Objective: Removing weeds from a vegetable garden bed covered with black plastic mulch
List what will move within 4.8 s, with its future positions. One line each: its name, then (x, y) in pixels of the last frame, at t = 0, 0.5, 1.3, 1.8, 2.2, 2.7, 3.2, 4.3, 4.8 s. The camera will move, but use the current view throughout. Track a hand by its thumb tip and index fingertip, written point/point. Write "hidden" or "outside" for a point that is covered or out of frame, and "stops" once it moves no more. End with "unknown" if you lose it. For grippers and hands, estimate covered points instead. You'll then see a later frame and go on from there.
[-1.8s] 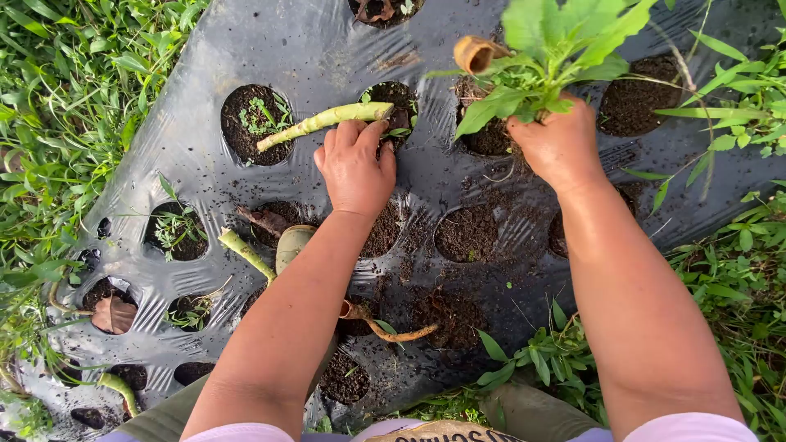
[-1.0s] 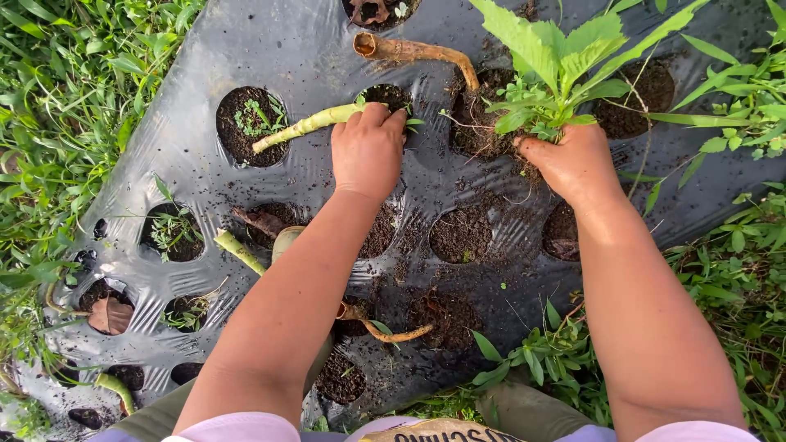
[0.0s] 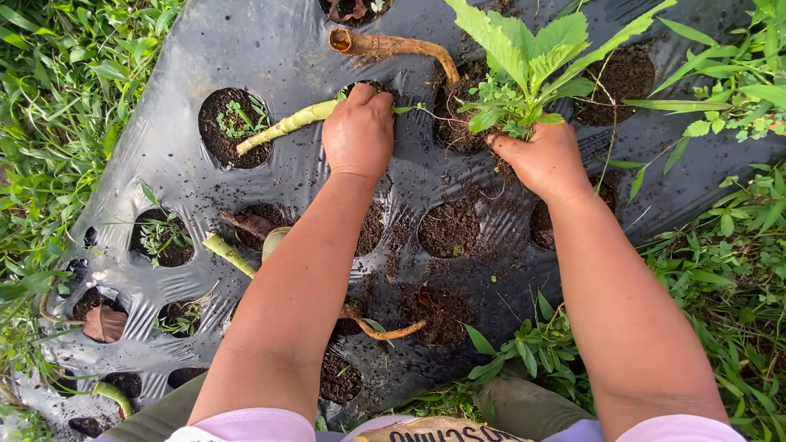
bunch of mixed leafy weeds: (526, 83) (553, 73) (534, 55) (453, 70) (490, 48) (462, 74) (547, 95) (774, 211) (770, 240)
left hand: (384, 106)/(386, 103) (381, 135)/(389, 120) (454, 112)/(453, 105) (419, 152)/(433, 136) (423, 147)/(432, 112) (425, 153)/(432, 120) (465, 169)/(471, 123) (626, 220)/(661, 184) (621, 202)/(653, 161)
right hand: (502, 140)/(502, 126) (529, 122)/(531, 108) (513, 117)/(525, 99) (437, 138)/(487, 85) (488, 104)/(502, 97) (487, 115)/(490, 120) (555, 162)/(570, 151) outside outside

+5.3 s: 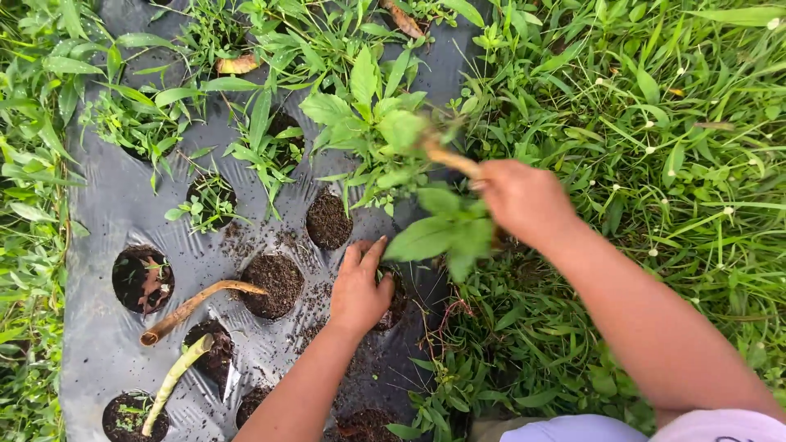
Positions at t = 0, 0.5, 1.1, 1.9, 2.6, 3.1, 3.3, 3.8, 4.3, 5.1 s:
bunch of mixed leafy weeds: (448, 231) (565, 221) (568, 215) (568, 215) hidden hidden hidden hidden hidden hidden
short tan cut stalk: (454, 160) (552, 141) (554, 137) (554, 137) hidden hidden hidden hidden hidden hidden
left hand: (386, 277)/(384, 239) (395, 276)/(393, 239) (420, 248)/(381, 210) (384, 263)/(372, 214) (397, 230)/(373, 199) (439, 184)/(358, 191) (405, 229)/(364, 197) (380, 206)/(347, 177) (393, 228)/(360, 188) (409, 184)/(365, 170)
right hand: (486, 187)/(477, 178) (498, 203)/(501, 169) (445, 228)/(437, 192) (435, 242)/(432, 229) (444, 99)/(444, 104) (453, 110)/(449, 120) (458, 110)/(451, 122) (454, 116)/(451, 126) (471, 108)/(460, 115) (524, 18)/(514, 34)

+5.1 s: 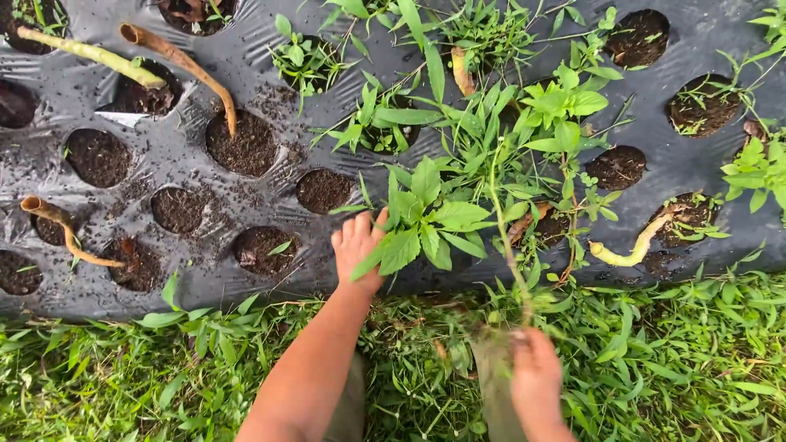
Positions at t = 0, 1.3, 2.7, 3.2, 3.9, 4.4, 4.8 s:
broad-leaved serrated weed: (421, 221) (420, 223) (440, 201) (362, 242) (469, 249) (415, 347) (415, 347)
long reddish-stemmed weed: (508, 233) (632, 174) stops
left hand: (378, 252)/(383, 209) (396, 228)/(395, 221) (378, 239)/(377, 216) (339, 219)/(351, 213) (402, 255)/(397, 241) (365, 287)/(364, 285) (374, 204)/(379, 208)
right hand: (515, 344)/(504, 335) (424, 246)/(422, 223) (422, 234)/(429, 223) (395, 235)/(389, 228) (480, 297)/(468, 271) (429, 277)/(426, 258) (418, 228)/(415, 233)

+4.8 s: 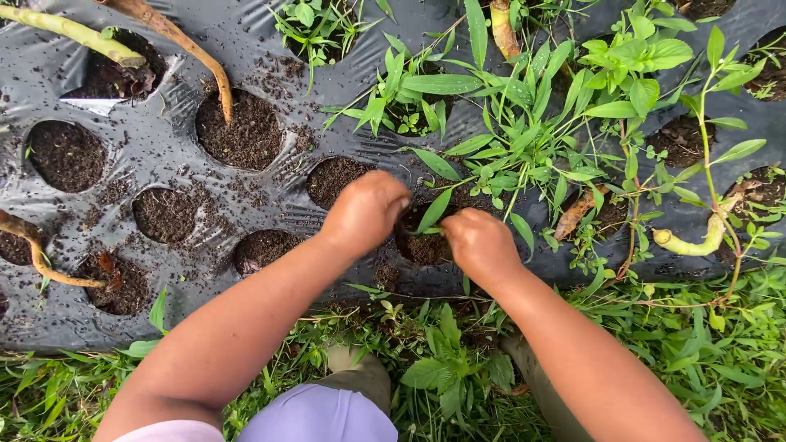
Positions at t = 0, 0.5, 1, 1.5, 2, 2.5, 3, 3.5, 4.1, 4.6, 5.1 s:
clump of long-bladed grass weed: (528, 141) (528, 141) (528, 141) (528, 141) (528, 141) (528, 141) (528, 141) (536, 130) (531, 137) (534, 147) (552, 142)
small grassy weed tuft: (403, 92) (403, 92) (416, 91) (407, 97) (442, 136) (481, 166) hidden hidden hidden hidden hidden
left hand: (400, 198)/(406, 203) (383, 122)/(375, 106) (392, 114)/(381, 114) (387, 123)/(377, 121) (441, 163)/(439, 173) (488, 192)/(477, 195) (517, 167)/(536, 130) (500, 160)/(494, 159) (508, 164)/(494, 179) (514, 175)/(498, 184) (527, 167)/(509, 182)
right hand: (452, 225)/(447, 231) (554, 305)/(545, 280) outside/(761, 415) (573, 206)/(566, 184) (522, 181)/(542, 158) (530, 181)/(541, 156) (556, 173)/(561, 141) (535, 184)/(556, 170) (531, 188)/(538, 187) (521, 215)/(526, 204) (545, 220)/(539, 211)

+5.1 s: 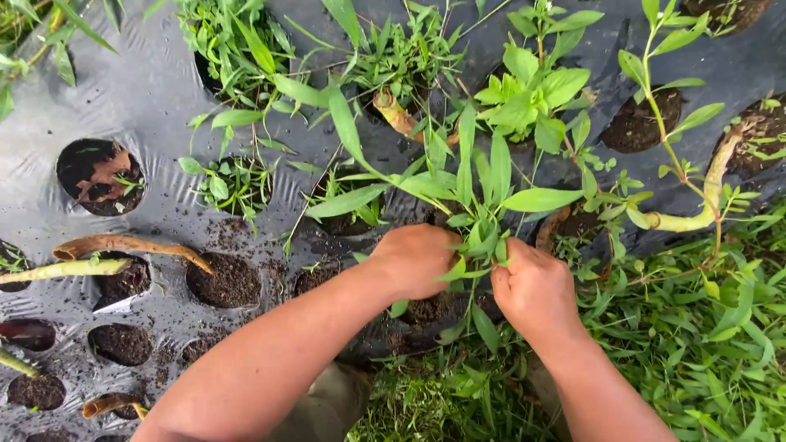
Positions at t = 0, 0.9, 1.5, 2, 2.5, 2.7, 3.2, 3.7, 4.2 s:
clump of long-bladed grass weed: (476, 209) (428, 206) (434, 202) (440, 223) (367, 243) (366, 243) (386, 234) (370, 242) (435, 206)
left hand: (453, 259)/(447, 269) (403, 225)/(394, 234) (412, 228)/(401, 246) (406, 250)/(402, 243) (333, 252)/(323, 261) (333, 252)/(329, 264) (353, 250)/(343, 261) (358, 272)/(344, 272) (390, 220)/(389, 191)
right hand: (508, 265)/(500, 256) (446, 262)/(449, 230) (468, 244)/(461, 239) (464, 281)/(460, 271) (475, 240)/(474, 214) (474, 225)/(462, 217) (457, 220)/(433, 214) (397, 252)/(399, 247) (465, 241)/(469, 218)

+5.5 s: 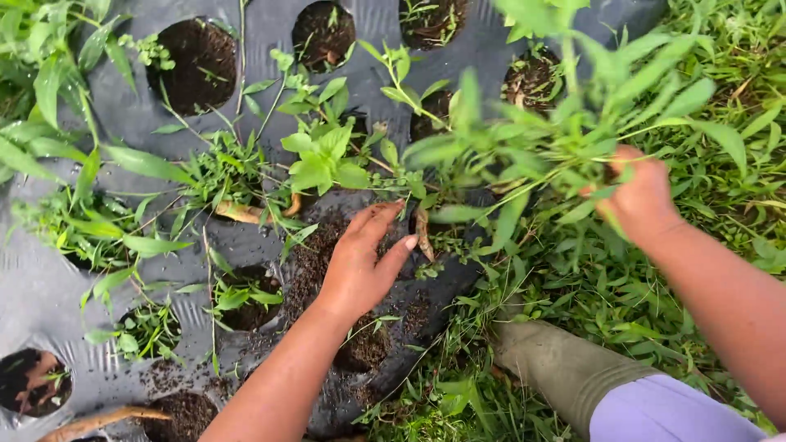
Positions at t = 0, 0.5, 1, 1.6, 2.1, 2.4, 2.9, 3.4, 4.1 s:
long reddish-stemmed weed: (424, 110) (424, 110) (376, 127) (379, 126) (406, 149) (505, 52) (696, 150) (617, 186) (617, 186)
left hand: (411, 240)/(401, 205) (436, 215)/(417, 185) (429, 189)/(419, 172) (394, 221)/(395, 203) (393, 225)/(392, 209) (409, 237)/(409, 216) (591, 243)/(580, 214) (442, 276)/(440, 261) (424, 264)/(418, 247)
right hand: (581, 187)/(591, 178) (525, 221)/(547, 165) (437, 212)/(452, 194) (437, 194)/(432, 189) (486, 217)/(479, 209) (600, 91)/(602, 103) (666, 204)/(652, 206) (500, 235)/(494, 213) (453, 266)/(438, 254)

